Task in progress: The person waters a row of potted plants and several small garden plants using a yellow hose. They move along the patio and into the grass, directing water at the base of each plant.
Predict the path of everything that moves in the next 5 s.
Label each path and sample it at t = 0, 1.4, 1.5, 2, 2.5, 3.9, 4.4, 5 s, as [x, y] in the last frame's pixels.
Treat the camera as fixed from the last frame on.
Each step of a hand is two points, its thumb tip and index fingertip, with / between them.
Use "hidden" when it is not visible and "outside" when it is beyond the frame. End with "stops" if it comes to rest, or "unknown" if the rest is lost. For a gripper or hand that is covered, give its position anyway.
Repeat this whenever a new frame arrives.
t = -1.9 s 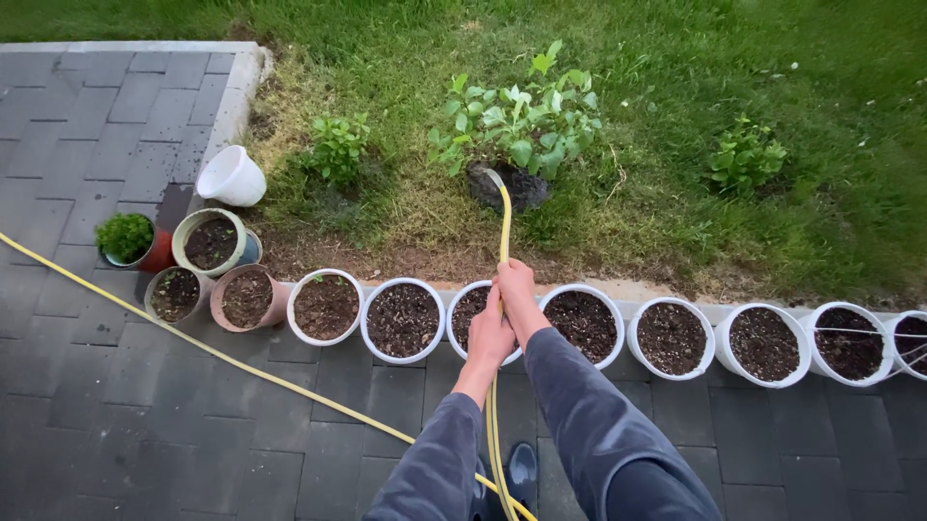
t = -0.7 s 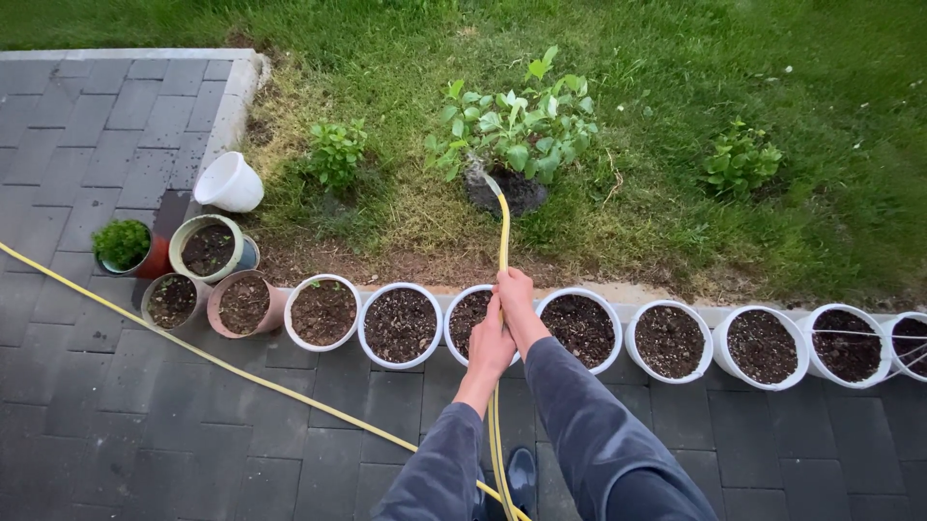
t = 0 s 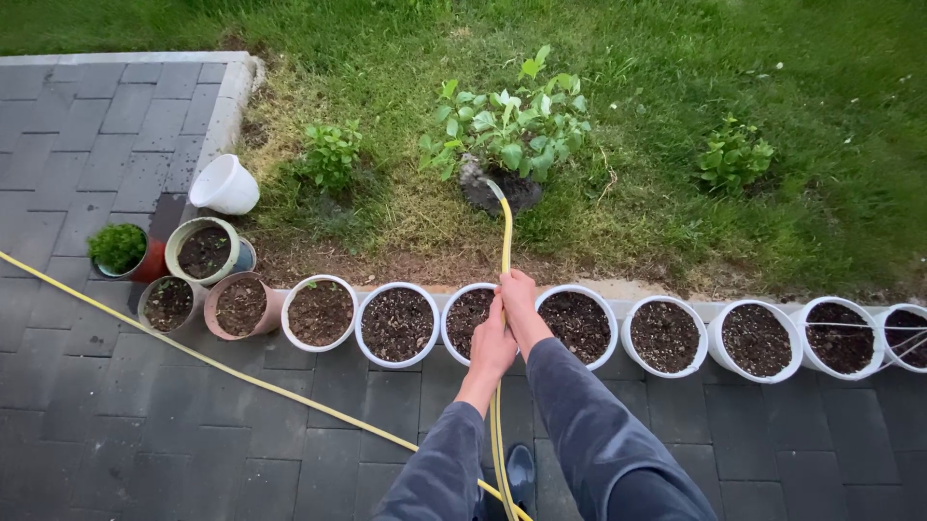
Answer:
yellow garden hose: [505, 265] [533, 274] [535, 274] [543, 273] [547, 272] [531, 275] stops
left hand: [510, 324]/[505, 294] [532, 332]/[529, 302] [536, 332]/[532, 301] [545, 330]/[543, 303] [553, 328]/[548, 300] [537, 336]/[536, 300] stops
right hand: [501, 276]/[501, 272] [526, 283]/[527, 279] [527, 284]/[527, 280] [535, 285]/[534, 282] [538, 283]/[536, 279] [522, 285]/[523, 281] stops

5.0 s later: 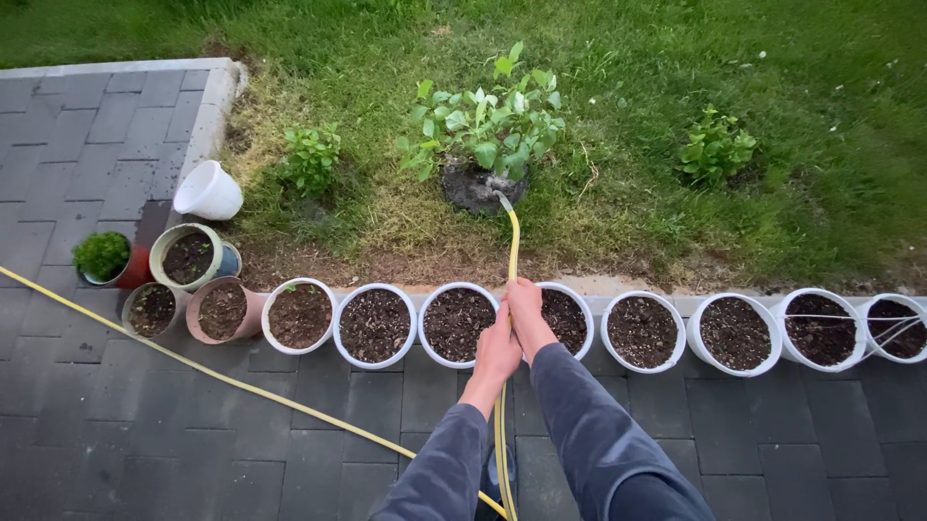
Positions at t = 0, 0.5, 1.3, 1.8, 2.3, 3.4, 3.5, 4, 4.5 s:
yellow garden hose: [513, 274] [505, 272] [505, 284] [594, 302] [651, 332] [529, 139] [524, 119] [508, 80] [497, 69]
left hand: [513, 329]/[511, 301] [507, 333]/[504, 300] [507, 358]/[503, 319] [584, 413]/[578, 356] [647, 396]/[638, 368] [524, 176]/[521, 159] [522, 152]/[517, 131] [509, 85]/[504, 70] [496, 66]/[494, 50]
right hand: [507, 285]/[508, 281] [498, 283]/[503, 278] [502, 292]/[504, 286] [589, 302]/[591, 296] [659, 272]/[656, 261] [541, 30]/[539, 21] [536, 8]/outside [511, 7]/[508, 4] [495, 8]/[498, 2]

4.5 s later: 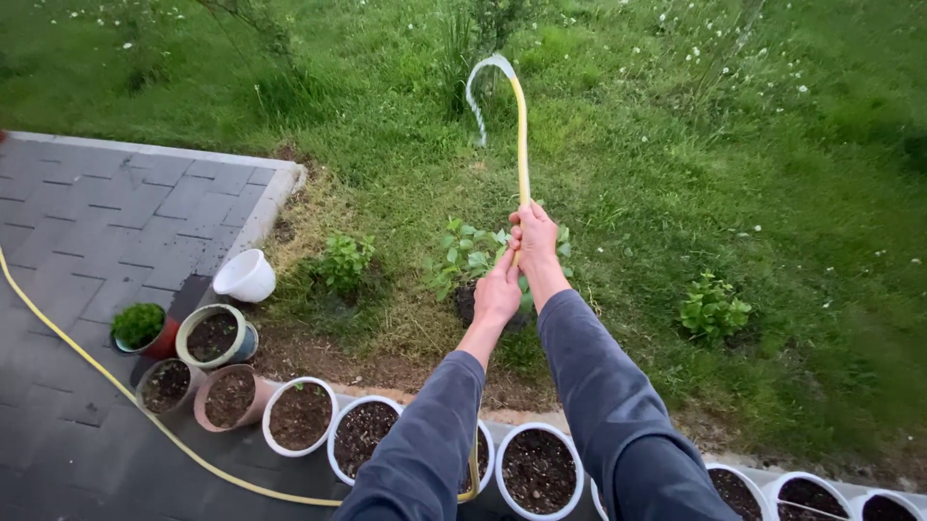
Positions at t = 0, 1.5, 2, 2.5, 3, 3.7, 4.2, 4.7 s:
yellow garden hose: [517, 255] [505, 213] [503, 211] [501, 213] stops
left hand: [515, 265]/[516, 247] [494, 237]/[496, 218] [493, 234]/[493, 217] stops
right hand: [521, 204]/[525, 197] [508, 186]/[512, 173] [507, 183]/[512, 171] [504, 184]/[510, 171] stops

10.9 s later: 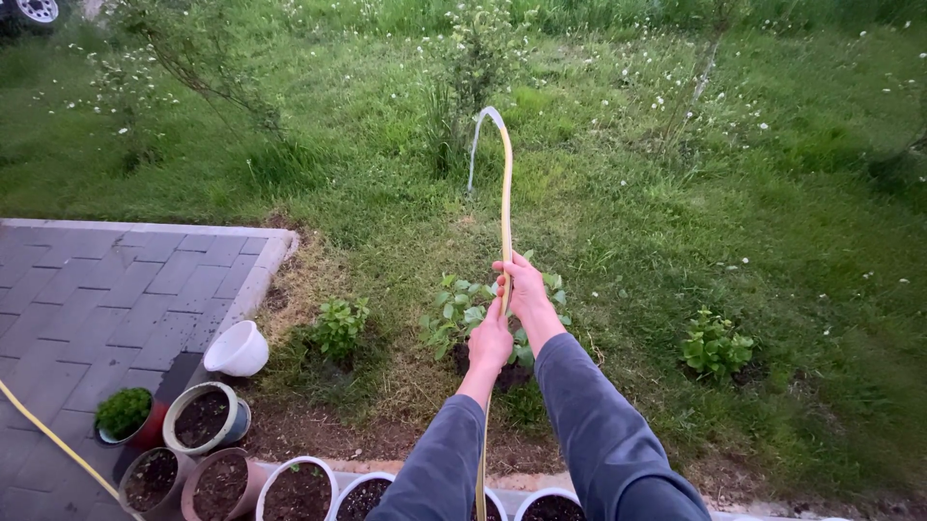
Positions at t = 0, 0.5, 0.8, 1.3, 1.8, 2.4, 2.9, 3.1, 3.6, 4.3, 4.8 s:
yellow garden hose: [507, 289] [509, 291] [511, 291] [506, 294] [469, 318] [415, 361] [277, 473] [233, 518] [167, 496] [30, 461] outside
left hand: [501, 315]/[499, 298] [506, 318]/[502, 299] [508, 316]/[504, 299] [506, 318]/[502, 299] [454, 358]/[454, 342] [352, 442]/[354, 437] outside outside outside outside outside
right hand: [504, 262]/[508, 249] [507, 264]/[510, 250] [508, 263]/[512, 250] [506, 264]/[509, 250] [477, 259]/[479, 245] [474, 261]/[475, 254] [395, 359]/[391, 361] [370, 402]/[369, 400] [368, 396]/[369, 394] [352, 372]/[360, 369] [267, 396]/[269, 391]

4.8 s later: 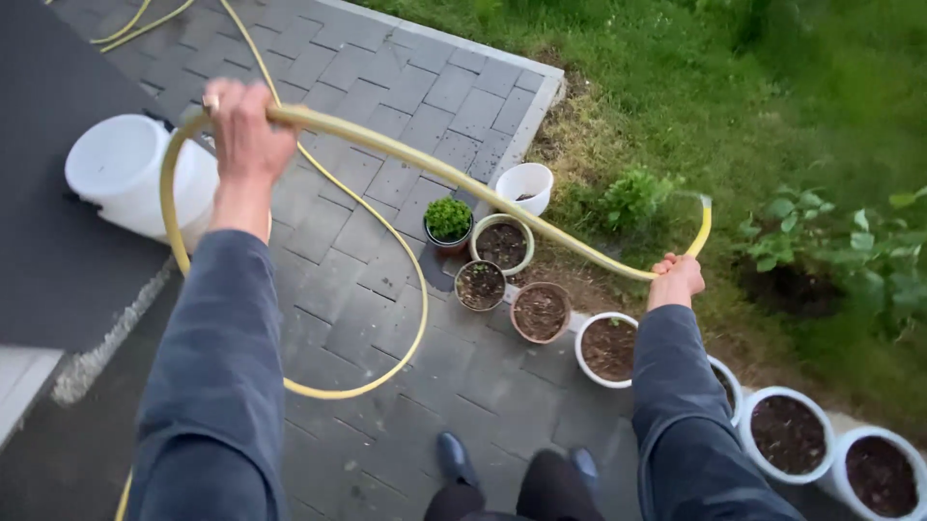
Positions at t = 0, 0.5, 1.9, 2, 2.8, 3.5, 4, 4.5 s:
yellow garden hose: [442, 172] [444, 84] outside outside outside outside outside outside
left hand: [291, 106]/[268, 118] outside outside outside outside unknown
right hand: [676, 264]/[681, 260] [635, 229]/[634, 224] [599, 105]/[599, 110] [608, 93]/[606, 97] outside/[686, 1] outside [795, 18]/[787, 21] [833, 30]/[827, 37]

